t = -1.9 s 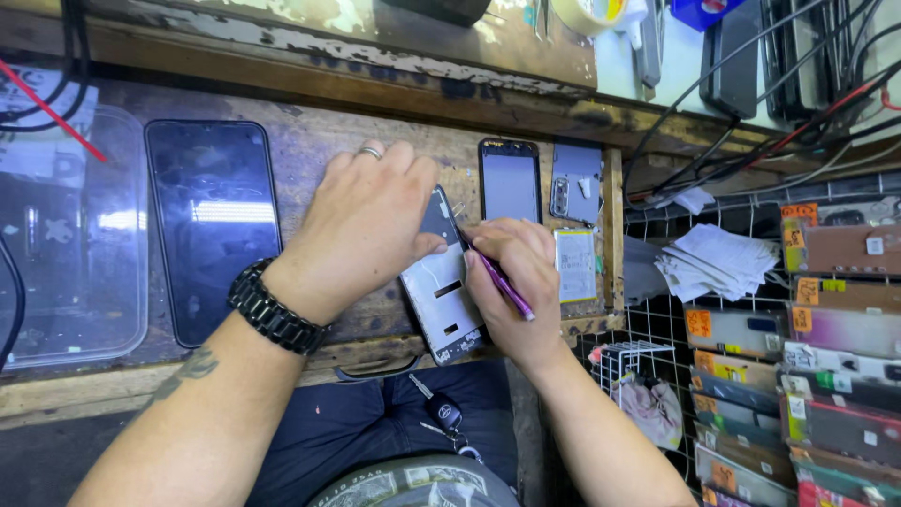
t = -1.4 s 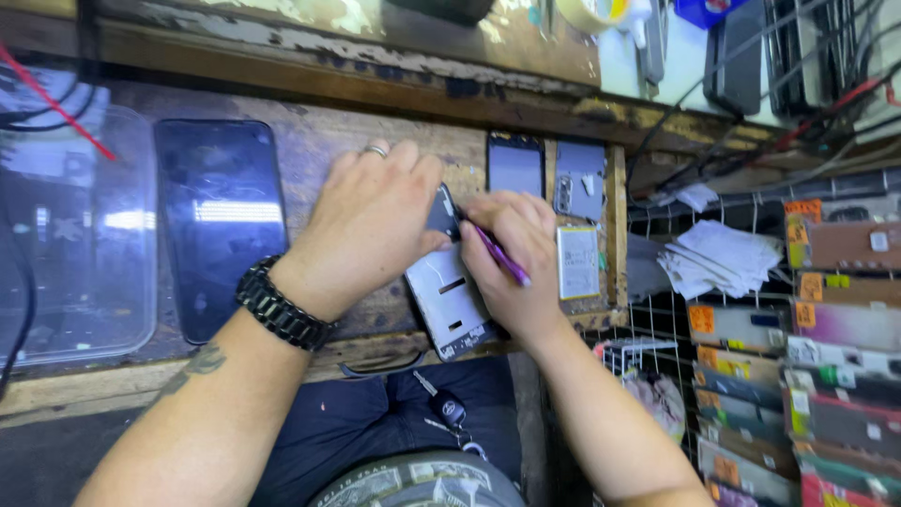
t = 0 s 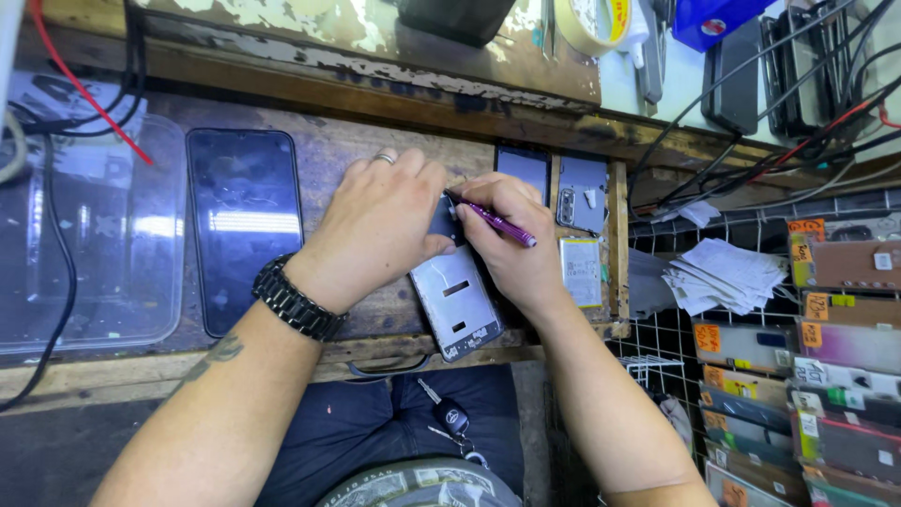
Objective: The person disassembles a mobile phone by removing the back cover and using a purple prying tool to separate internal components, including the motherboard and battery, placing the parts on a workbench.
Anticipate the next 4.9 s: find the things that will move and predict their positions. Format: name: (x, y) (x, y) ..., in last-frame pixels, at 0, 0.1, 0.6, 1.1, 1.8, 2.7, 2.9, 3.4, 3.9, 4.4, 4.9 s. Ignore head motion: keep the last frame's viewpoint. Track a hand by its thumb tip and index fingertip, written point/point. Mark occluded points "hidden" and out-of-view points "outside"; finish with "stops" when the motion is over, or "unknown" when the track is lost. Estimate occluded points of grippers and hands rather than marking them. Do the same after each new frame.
phone midframe with silver plate: (446, 276) (448, 279) (445, 278) (445, 279) (443, 279) (449, 282) (449, 282) (450, 282) (448, 290) (452, 295) (406, 292)
purple prying tool: (496, 221) (502, 217) (506, 215) (512, 210) (544, 289) (563, 377) (577, 367) (555, 379) (554, 364) (528, 259) (512, 275)
left hand: (444, 250)/(430, 193) (447, 252)/(432, 193) (446, 251)/(431, 193) (448, 252)/(433, 193) (449, 252)/(434, 192) (450, 255)/(432, 199) (450, 256)/(433, 199) (450, 254)/(436, 199) (452, 253)/(449, 208) (451, 233)/(417, 210) (442, 210)/(434, 192)
right hand: (463, 211)/(467, 203) (467, 210)/(472, 203) (465, 204)/(468, 200) (472, 195)/(485, 207) (498, 272)/(507, 283) (524, 354)/(529, 352) (530, 353)/(534, 363) (518, 370)/(522, 353) (515, 354)/(520, 333) (494, 249)/(499, 227) (481, 264)/(480, 241)

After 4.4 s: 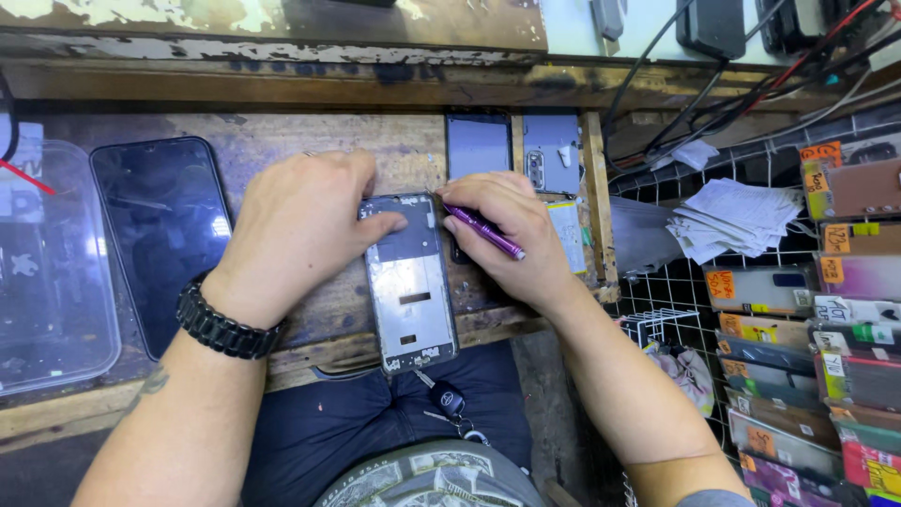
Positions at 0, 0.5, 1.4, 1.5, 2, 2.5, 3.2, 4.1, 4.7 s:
phone midframe with silver plate: (407, 282) (352, 286) (374, 271) (375, 272) (372, 272) (362, 252) (382, 281) (369, 279) (365, 282)
purple prying tool: (483, 231) (468, 251) (489, 279) (485, 277) (481, 276) (490, 269) (520, 314) (509, 301) (505, 306)
left hand: (396, 215)/(353, 195) (378, 191)/(366, 172) (400, 306)/(439, 194) (400, 308)/(440, 195) (400, 306)/(415, 223) (400, 300)/(438, 219) (420, 337)/(448, 296) (395, 349)/(421, 302) (391, 351)/(418, 303)
right hand: (446, 225)/(446, 201) (433, 244)/(427, 219) (457, 262)/(460, 242) (456, 261)/(459, 241) (452, 258)/(458, 245) (460, 256)/(467, 238) (487, 303)/(490, 287) (467, 296)/(469, 278) (462, 296)/(464, 280)

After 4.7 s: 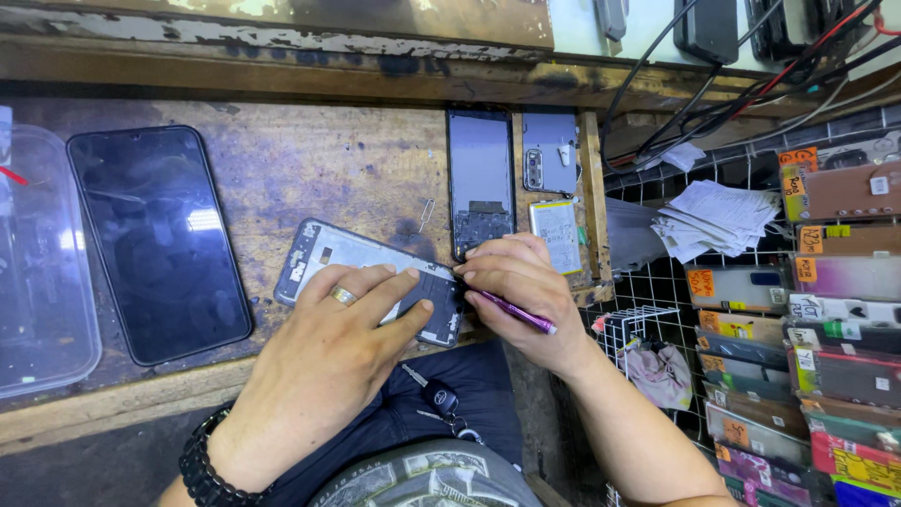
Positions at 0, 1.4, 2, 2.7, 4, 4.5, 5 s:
phone midframe with silver plate: (370, 282) (371, 281) (370, 281) (370, 278) (340, 284) stops
purple prying tool: (510, 307) (523, 309) (524, 309) (514, 304) (403, 252) (384, 252) (379, 253)
left hand: (395, 352)/(424, 304) (398, 351)/(422, 305) (398, 350)/(423, 305) (402, 347)/(422, 303) (379, 339)/(392, 317) stops
right hand: (466, 297)/(469, 281) (487, 301)/(488, 288) (488, 299)/(489, 288) (476, 294)/(478, 283) (356, 249)/(355, 235) (335, 246)/(329, 228) (329, 246)/(316, 229)

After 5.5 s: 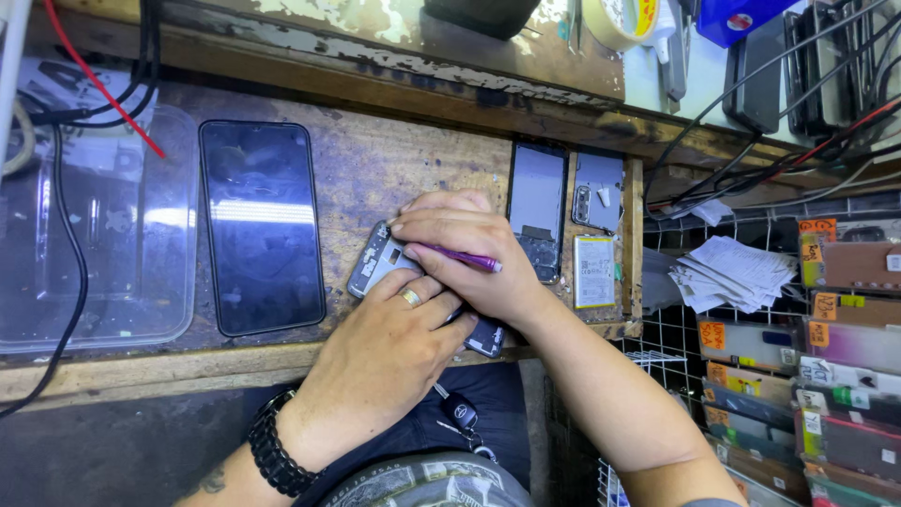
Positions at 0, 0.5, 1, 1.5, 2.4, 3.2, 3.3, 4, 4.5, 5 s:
phone midframe with silver plate: (422, 287) (437, 287) (435, 286) (436, 286) (441, 285) (498, 228) (476, 203) (530, 182) (545, 199) (538, 199)
purple prying tool: (458, 256) (493, 263) (487, 278) (492, 289) (458, 259) (578, 297) (570, 290) (515, 273) (641, 271) (637, 277)
left hand: (454, 345)/(468, 321) (458, 354)/(480, 319) (460, 354)/(480, 320) (465, 351)/(479, 316) (465, 349)/(481, 318) (470, 218)/(469, 214) (451, 170)/(456, 179) (532, 127)/(528, 140) (547, 147)/(542, 155) (538, 150)/(531, 156)
right hand: (413, 254)/(403, 234) (455, 257)/(455, 238) (451, 273)/(449, 254) (458, 280)/(457, 262) (425, 257)/(426, 236) (576, 287)/(571, 259) (565, 279)/(565, 250) (521, 275)/(527, 259) (612, 269)/(603, 275) (615, 277)/(606, 280)

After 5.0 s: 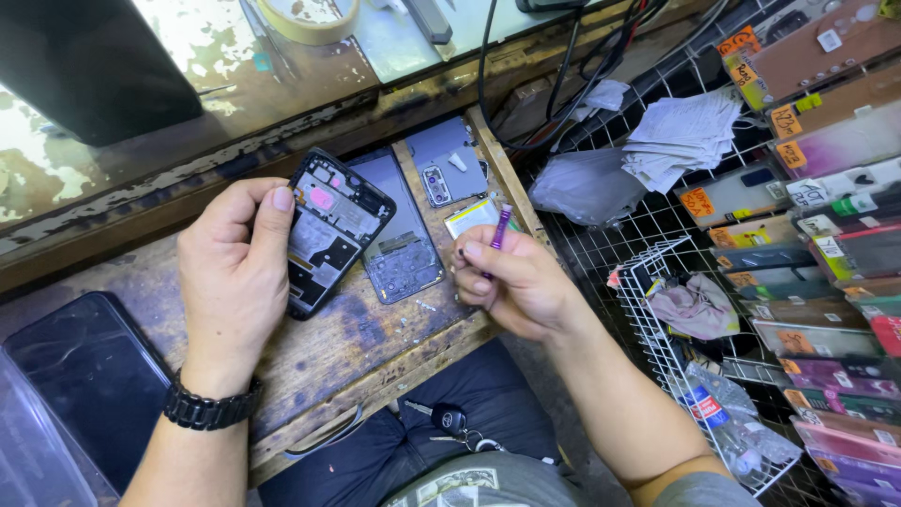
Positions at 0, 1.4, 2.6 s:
phone midframe with silver plate: (331, 230) (294, 228) (295, 238)
purple prying tool: (498, 237) (437, 285) (439, 18)
black phone back cover: (396, 232) (396, 232) (366, 189)
left hand: (286, 191)/(299, 193) (340, 245)/(289, 168) (247, 218)/(320, 167)
right hand: (475, 248)/(470, 256) (438, 298)/(423, 261) (409, 46)/(397, 55)

